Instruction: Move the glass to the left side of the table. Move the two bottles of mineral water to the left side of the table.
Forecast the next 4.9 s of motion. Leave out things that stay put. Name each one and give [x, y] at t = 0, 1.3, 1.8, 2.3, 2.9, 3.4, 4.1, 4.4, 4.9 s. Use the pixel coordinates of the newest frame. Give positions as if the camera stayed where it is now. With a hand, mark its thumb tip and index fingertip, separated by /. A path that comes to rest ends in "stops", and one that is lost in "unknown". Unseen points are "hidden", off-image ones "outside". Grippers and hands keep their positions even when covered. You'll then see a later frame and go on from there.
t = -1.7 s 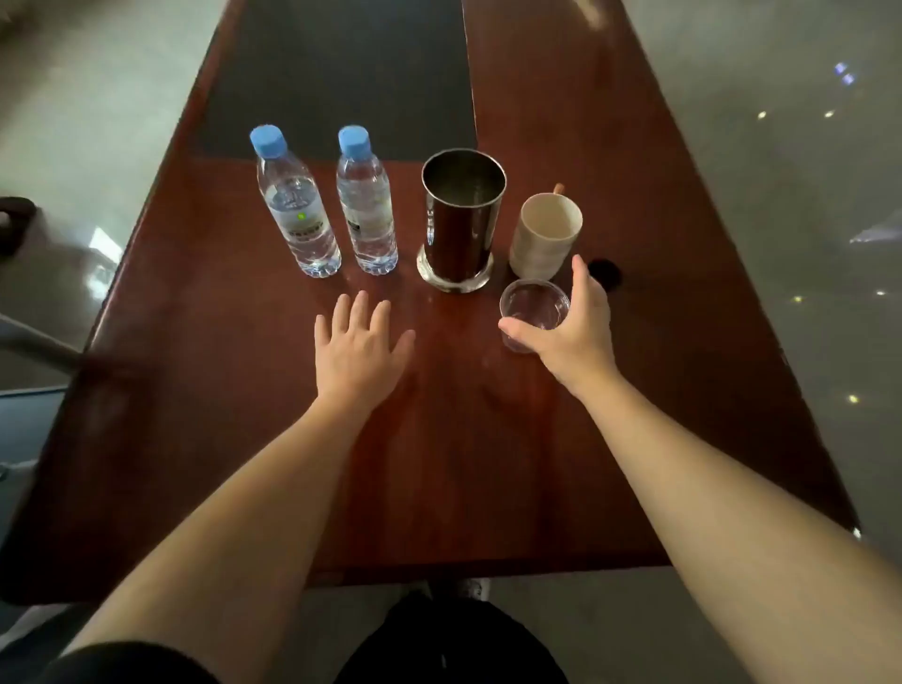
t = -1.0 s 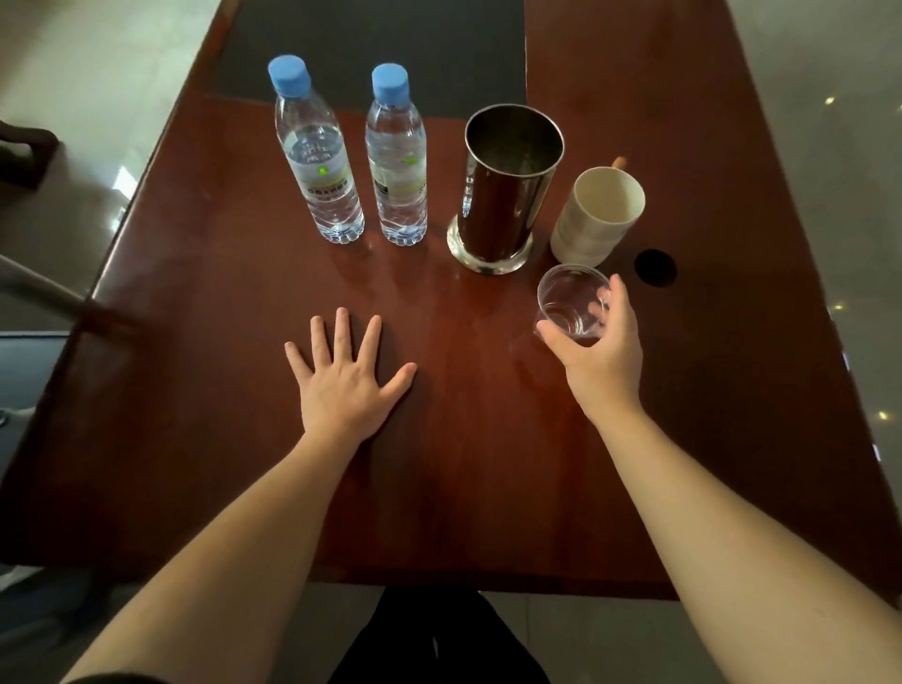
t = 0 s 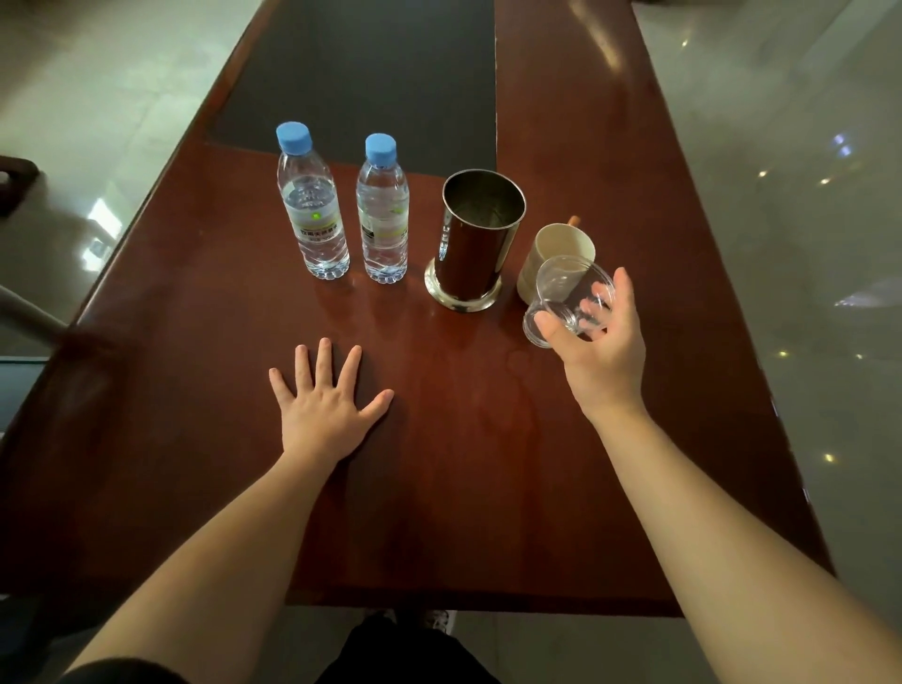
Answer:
clear plastic cup: [568, 299] [175, 335] [182, 342] stops
water bottle with blue cap: [311, 206] [311, 206] [311, 206] [311, 206] [311, 206] [311, 206] [260, 177] [84, 212] outside
water bottle with blue cap: [382, 213] [382, 213] [382, 213] [382, 213] [382, 213] [382, 213] [344, 201] [217, 180] [4, 289]
right hand: [541, 312]/[617, 266] [164, 372]/[199, 285] [177, 384]/[199, 291] [309, 299]/[328, 230] [358, 266]/[400, 212] [350, 195]/[416, 168] [313, 158]/[346, 149] [163, 139]/[201, 120] outside

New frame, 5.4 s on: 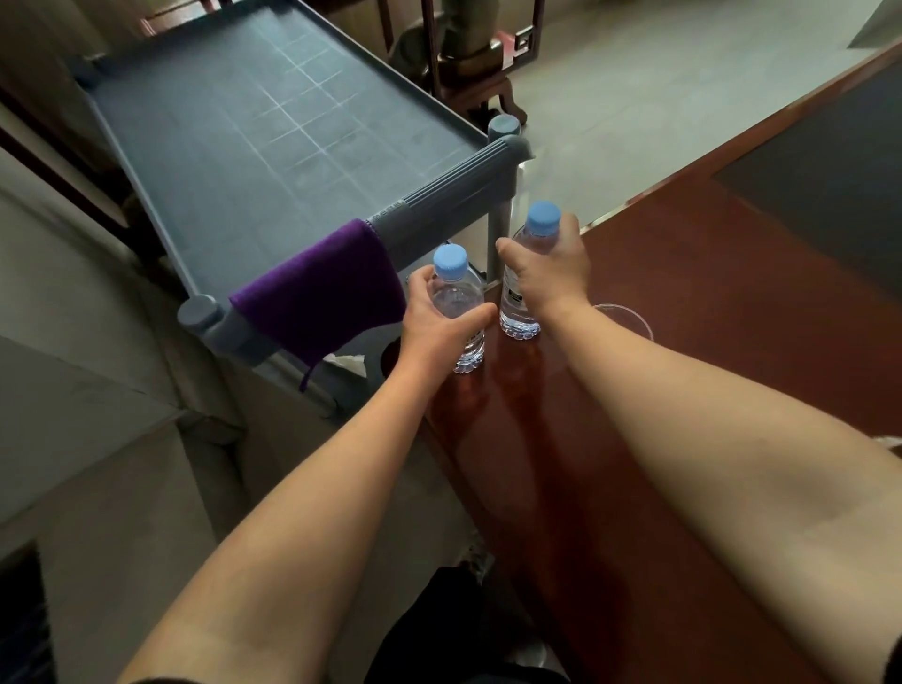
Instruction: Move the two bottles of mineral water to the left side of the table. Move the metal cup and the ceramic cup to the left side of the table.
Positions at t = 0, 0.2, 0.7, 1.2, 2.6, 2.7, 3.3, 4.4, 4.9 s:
tall metal cup: outside outside outside outside outside outside outside [643, 222] [635, 234]
cream ceramic mug: outside outside outside outside outside outside outside [783, 245] [724, 214]
left hand: [497, 306]/[442, 265] [500, 302]/[433, 256] [635, 216]/[611, 167] outside outside outside outside [688, 233]/[607, 175] [671, 254]/[600, 197]
right hand: [500, 240]/[534, 229] [489, 247]/[534, 226] [667, 260]/[704, 220] outside outside outside outside [742, 235]/[817, 222] [689, 209]/[750, 194]

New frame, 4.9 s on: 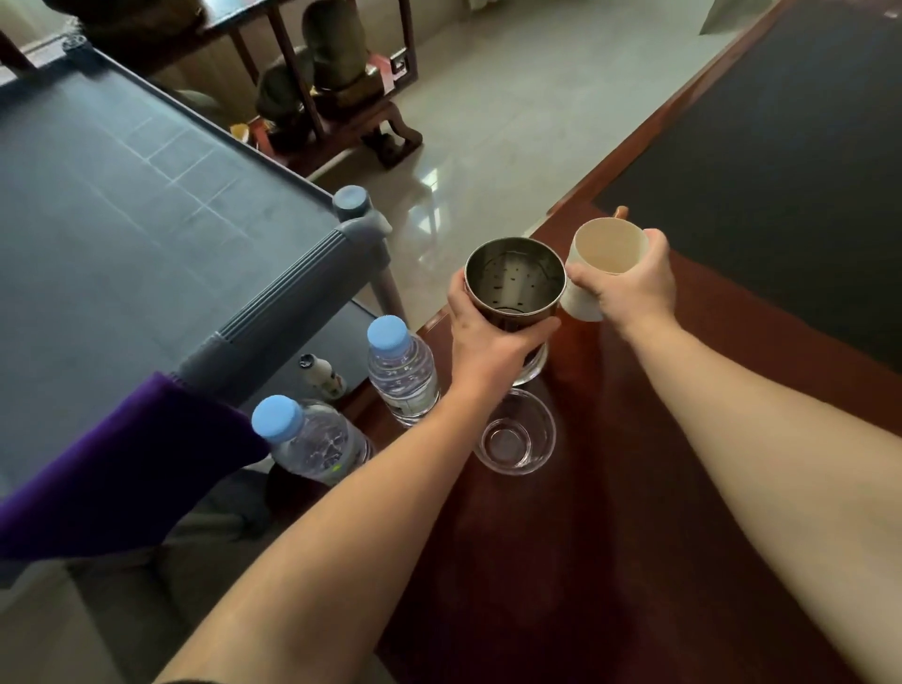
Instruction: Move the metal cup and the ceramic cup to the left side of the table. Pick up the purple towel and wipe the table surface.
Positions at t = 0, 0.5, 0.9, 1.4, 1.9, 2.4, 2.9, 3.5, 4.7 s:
cream ceramic mug: [603, 265] [587, 272] stops
purple towel: [130, 472] [130, 472] [130, 472] [130, 472] [130, 472] [101, 515] [133, 494] outside [782, 516]
left hand: [556, 323]/[471, 266] [560, 327]/[471, 265] [576, 291]/[487, 232] [518, 330]/[445, 282] [6, 508]/outside outside [31, 496]/[22, 499] outside [758, 397]/[753, 416]
right hand: [568, 264]/[626, 237] [550, 272]/[608, 245] [590, 260]/[659, 226] [613, 302]/[643, 249] [177, 400]/[246, 322] [98, 411]/[142, 365] [128, 391]/[139, 356] outside outside

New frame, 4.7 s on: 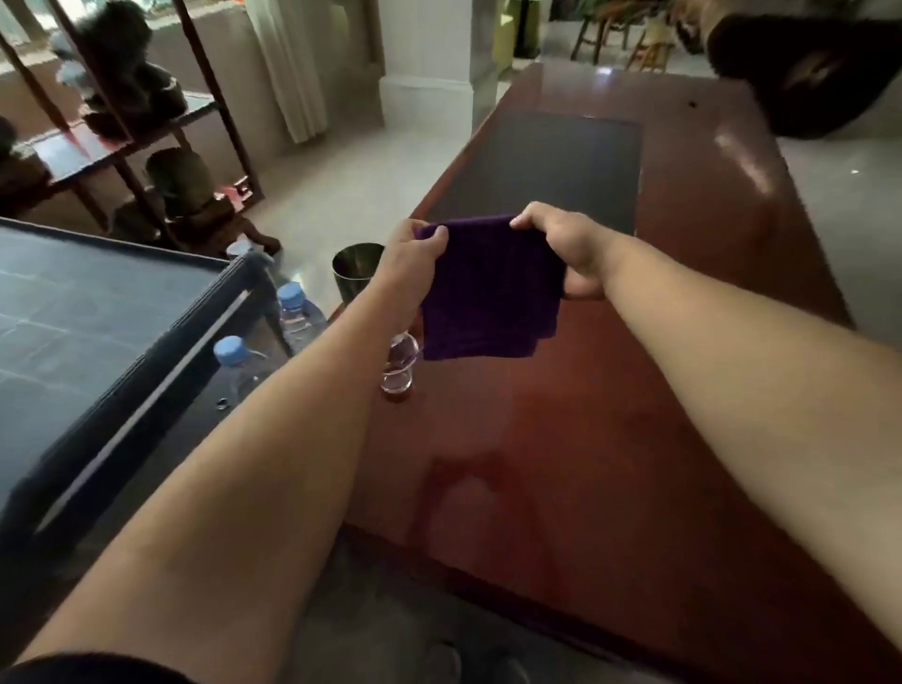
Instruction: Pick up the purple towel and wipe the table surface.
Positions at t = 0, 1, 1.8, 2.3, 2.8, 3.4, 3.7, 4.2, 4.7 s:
purple towel: [488, 288] [643, 488] [712, 518] [739, 496] [539, 376] [729, 468] [741, 470] [615, 377] [661, 439]
left hand: [443, 230]/[441, 234] [519, 389]/[499, 364] [513, 409]/[490, 377] [512, 410]/[489, 376] [509, 410]/[484, 384] [511, 410]/[487, 377] [512, 410]/[489, 376] [511, 410]/[488, 378] [498, 407]/[486, 377]
right hand: [514, 227]/[502, 246] [680, 485]/[661, 463] [677, 487]/[701, 504] [708, 447]/[727, 452] [498, 370]/[503, 353] [680, 434]/[696, 427] [691, 430]/[714, 424] [568, 355]/[586, 344] [610, 428]/[618, 406]

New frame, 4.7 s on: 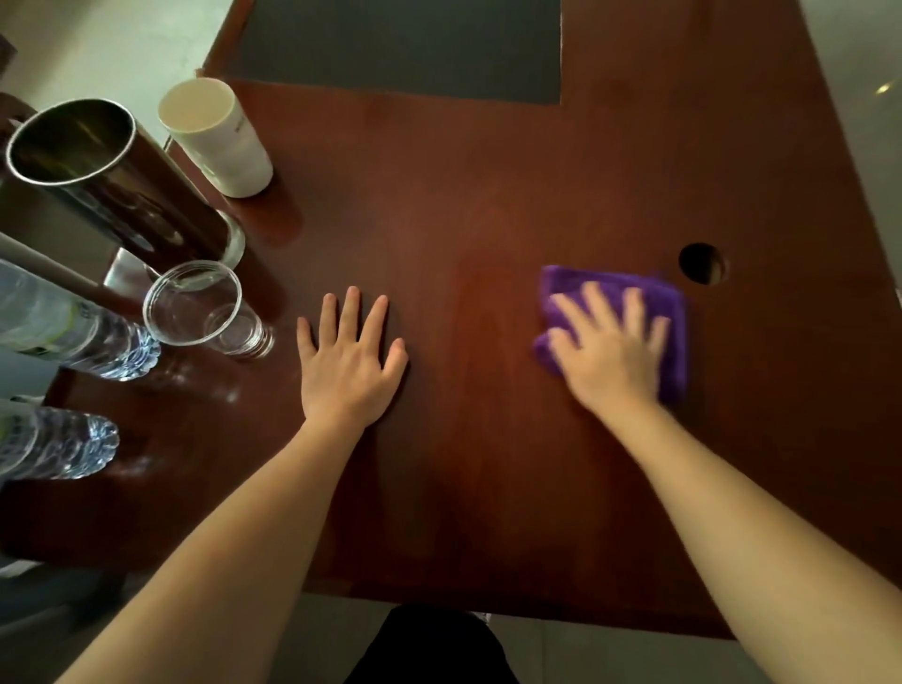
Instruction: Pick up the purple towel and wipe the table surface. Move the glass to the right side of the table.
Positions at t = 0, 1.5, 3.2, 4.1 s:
purple towel: [615, 333] [649, 232] [590, 410] [583, 440]
right hand: [551, 336]/[559, 301] [596, 215]/[615, 198] [520, 423]/[532, 387] [250, 362]/[296, 253]

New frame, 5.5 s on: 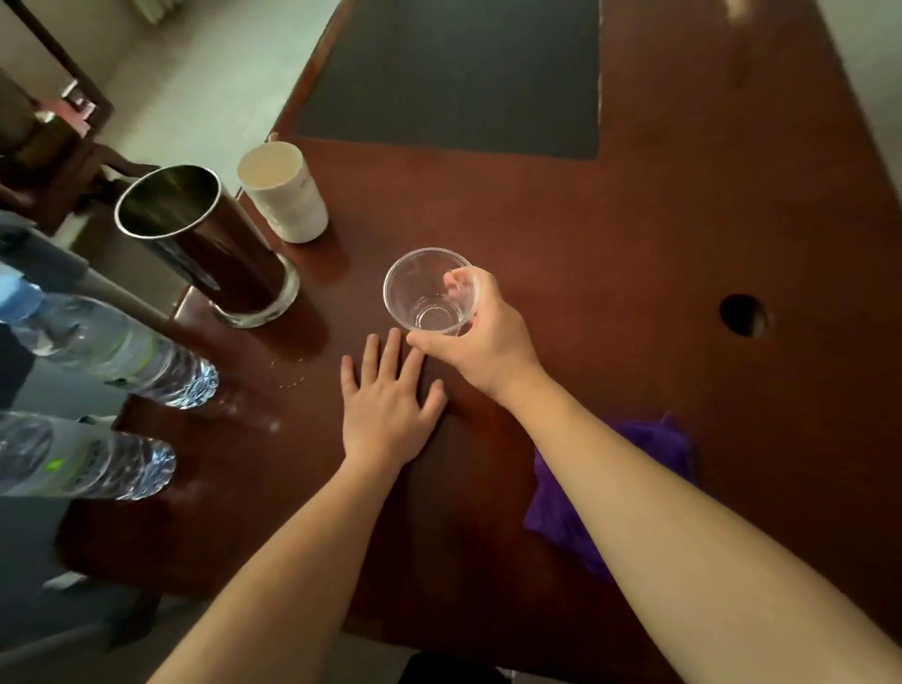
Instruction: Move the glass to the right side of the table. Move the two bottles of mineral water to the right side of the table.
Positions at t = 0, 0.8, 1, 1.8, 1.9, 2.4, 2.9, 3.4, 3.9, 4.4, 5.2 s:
clear plastic cup: [431, 293] [644, 341] [640, 349] [631, 350] [631, 350] [631, 350] [631, 350] [631, 350] [631, 350] [631, 350] hidden
water bottle with blue cap: [68, 458] [68, 458] [68, 458] [68, 458] [68, 458] [68, 458] [68, 458] [68, 458] [87, 434] [112, 416] [380, 213]
water bottle with blue cap: [110, 348] [110, 348] [110, 348] [110, 348] [110, 348] [110, 348] [110, 348] [110, 348] [126, 345] [130, 337] [513, 197]
left hand: [430, 380]/[409, 340] [433, 381]/[415, 338] [434, 381]/[416, 338] [437, 380]/[417, 337] [439, 370]/[418, 340] [497, 233]/[447, 226] [214, 277]/[188, 270] outside [54, 404]/outside [77, 382]/outside [412, 154]/[348, 123]
right hand: [409, 337]/[449, 278] [610, 368]/[668, 326] [608, 372]/[666, 333] [633, 400]/[683, 328] [669, 393]/[712, 326] [649, 277]/[668, 220] [333, 258]/[361, 182] [70, 382]/[106, 303] [3, 391]/[86, 299] [31, 353]/[71, 297] [459, 160]/[526, 115]

